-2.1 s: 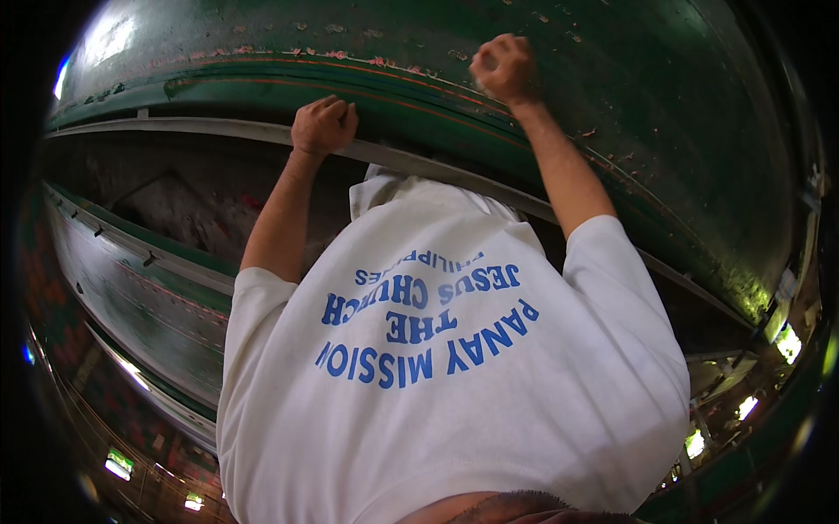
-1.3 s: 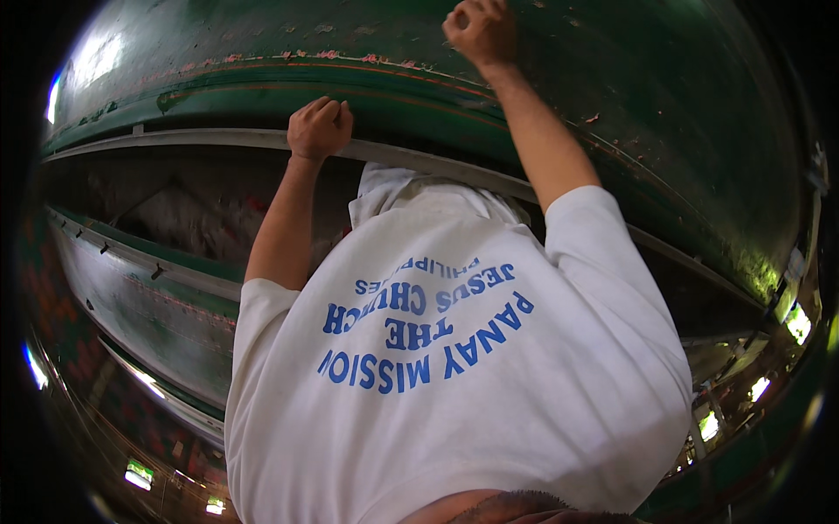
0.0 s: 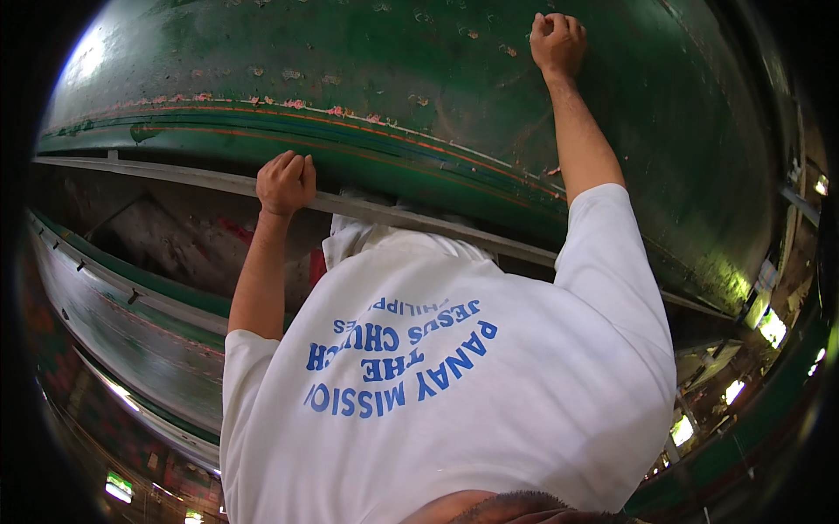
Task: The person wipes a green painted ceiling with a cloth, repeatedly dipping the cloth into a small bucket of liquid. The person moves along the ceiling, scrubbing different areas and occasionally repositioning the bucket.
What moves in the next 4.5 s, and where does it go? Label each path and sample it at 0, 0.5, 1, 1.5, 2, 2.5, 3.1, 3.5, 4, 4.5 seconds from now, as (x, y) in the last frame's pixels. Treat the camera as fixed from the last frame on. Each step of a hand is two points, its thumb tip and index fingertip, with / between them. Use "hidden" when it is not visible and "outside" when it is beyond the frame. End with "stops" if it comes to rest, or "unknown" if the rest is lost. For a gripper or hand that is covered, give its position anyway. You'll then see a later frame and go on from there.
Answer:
small white round pad: (545, 28) (539, 20) (516, 8) (499, 0) outside outside outside (560, 32) (580, 12) (527, 6)
left hand: (308, 155)/(298, 171) (308, 158)/(298, 175) (309, 160)/(292, 178) (306, 154)/(294, 174) (307, 156)/(296, 176) (307, 157)/(295, 178) (305, 158)/(294, 179) (298, 164)/(289, 187) stops
right hand: (539, 17)/(546, 20) (543, 2)/(550, 5) outside outside outside outside outside (562, 13)/(569, 16) outside outside

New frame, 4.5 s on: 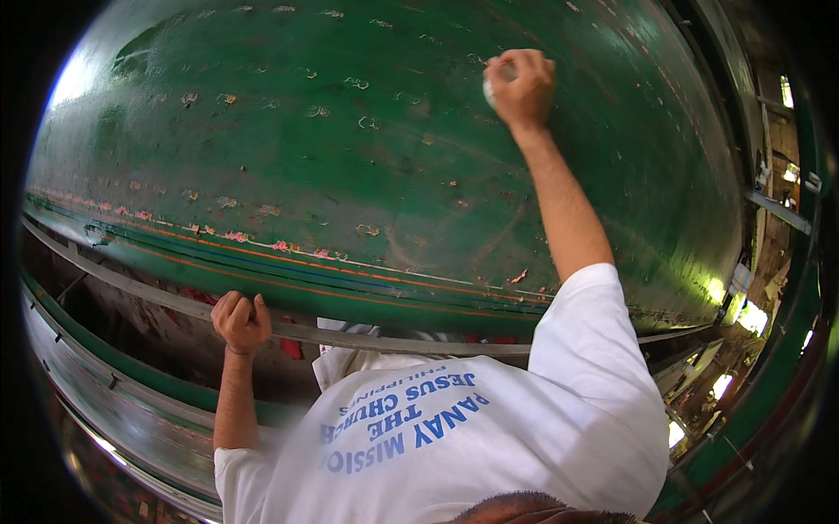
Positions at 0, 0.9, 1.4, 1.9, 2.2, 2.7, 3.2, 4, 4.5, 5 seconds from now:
small white round pad: (496, 84) (497, 27) (374, 153) (365, 202) (390, 154) (360, 184) (337, 199) (353, 163) (312, 157) (276, 126)
left hand: (254, 292)/(245, 319) (257, 294)/(251, 317) (258, 292)/(254, 316) (268, 289)/(256, 315) (210, 263)/(200, 288) (171, 245)/(165, 273) (171, 245)/(168, 272) (172, 244)/(170, 269) stops
right hand: (495, 58)/(503, 59) (497, 4)/(504, 7) (358, 145)/(368, 141) (358, 181)/(367, 181) (392, 130)/(399, 133) (363, 156)/(370, 162) (333, 172)/(342, 174) (351, 133)/(362, 134) (305, 130)/(312, 132) (264, 120)/(271, 118)

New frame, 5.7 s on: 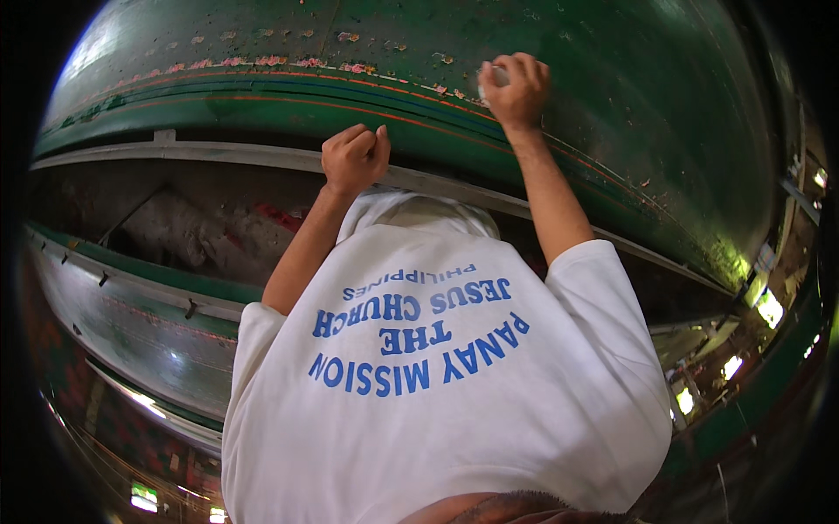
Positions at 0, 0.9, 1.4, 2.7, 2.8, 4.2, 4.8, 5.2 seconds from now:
small white round pad: (493, 81) (473, 86) (459, 89) (447, 29) (438, 37) outside outside outside
left hand: (383, 127)/(364, 153) (277, 108)/(260, 135) (279, 108)/(261, 136) (277, 115)/(260, 143) (276, 115)/(259, 143) (259, 112)/(253, 143) (265, 107)/(256, 136) (269, 104)/(260, 135)
right hand: (487, 63)/(497, 65) (483, 60)/(491, 64) (472, 58)/(478, 62) (441, 20)/(453, 21) (435, 27)/(448, 27) outside outside outside

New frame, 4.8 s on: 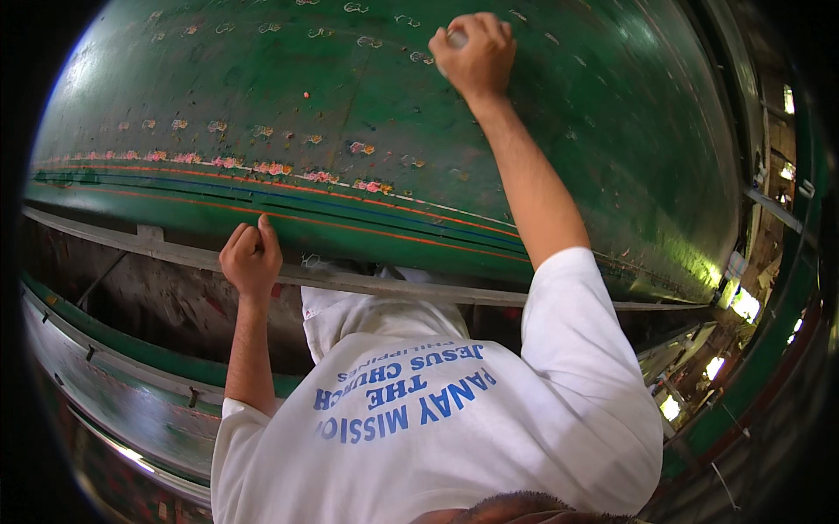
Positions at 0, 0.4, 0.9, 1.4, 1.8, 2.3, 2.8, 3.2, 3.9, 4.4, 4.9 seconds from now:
small white round pad: (455, 41) (445, 20) (423, 11) (553, 8) (570, 22) (551, 25) (585, 29) (508, 4) outside outside outside
left hand: (262, 216)/(256, 251) (265, 213)/(260, 249) (262, 215)/(258, 251) (247, 224)/(250, 261) (246, 227)/(246, 264) (239, 230)/(241, 266) (242, 234)/(244, 270) (243, 231)/(244, 267) (263, 241)/(256, 271) (190, 218)/(185, 251) (179, 220)/(176, 252)
right hand: (448, 32)/(458, 30) (439, 18)/(447, 16) (416, 5)/(426, 3) outside (567, 5)/(573, 6) (553, 10)/(561, 12) (588, 12)/(591, 15) outside outside outside outside

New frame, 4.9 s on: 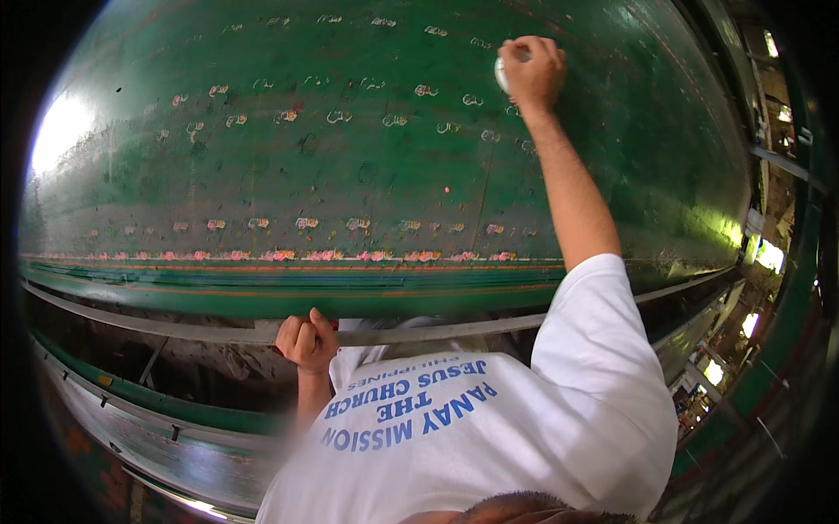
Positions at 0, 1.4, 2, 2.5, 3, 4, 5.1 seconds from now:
small white round pad: (507, 69) (535, 191) (507, 164) (493, 167) (497, 190) (485, 212) (514, 222)
left hand: (310, 308)/(313, 338) (300, 292)/(303, 323) (299, 275)/(297, 299) (302, 273)/(300, 298) (301, 276)/(300, 297) (292, 278)/(292, 304) (300, 281)/(299, 306)
right hand: (511, 40)/(517, 42) (533, 162)/(539, 164) (506, 143)/(512, 145) (490, 146)/(496, 148) (493, 182)/(501, 185) (483, 196)/(490, 199) (516, 197)/(524, 201)

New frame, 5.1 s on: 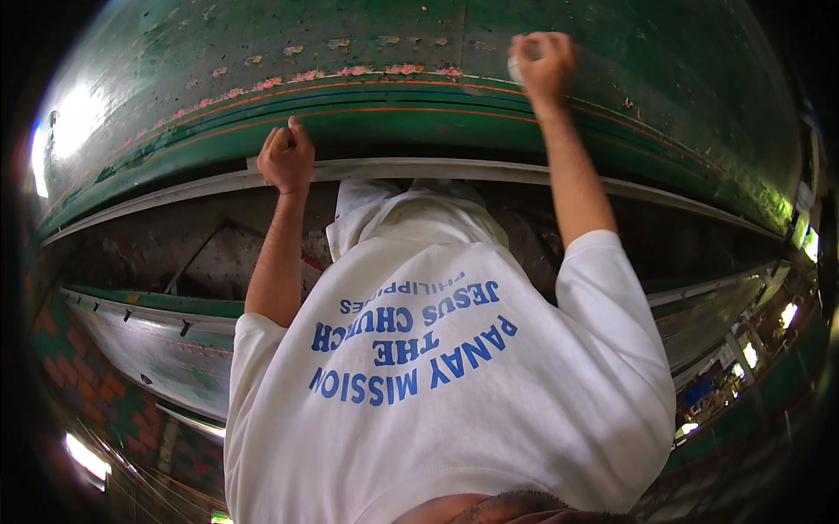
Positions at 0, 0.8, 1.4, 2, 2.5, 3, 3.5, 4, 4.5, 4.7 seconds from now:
small white round pad: (520, 63) (477, 26) (434, 34) (446, 55) (470, 38) (477, 27) (440, 23) (431, 11) (415, 8) (414, 36)
left hand: (294, 118)/(292, 144) (262, 136)/(250, 164) (262, 128)/(251, 156) (252, 131)/(244, 159) (253, 130)/(244, 159) (254, 128)/(244, 157) (253, 128)/(244, 158) (251, 131)/(243, 161) stops
right hand: (518, 36)/(528, 40) (480, 7)/(488, 11) (437, 12)/(443, 15) (444, 24)/(454, 25) (463, 12)/(473, 12) (474, 2)/(481, 3) (436, 2)/(443, 1) outside (409, 0)/(414, 0) (410, 21)/(415, 20)

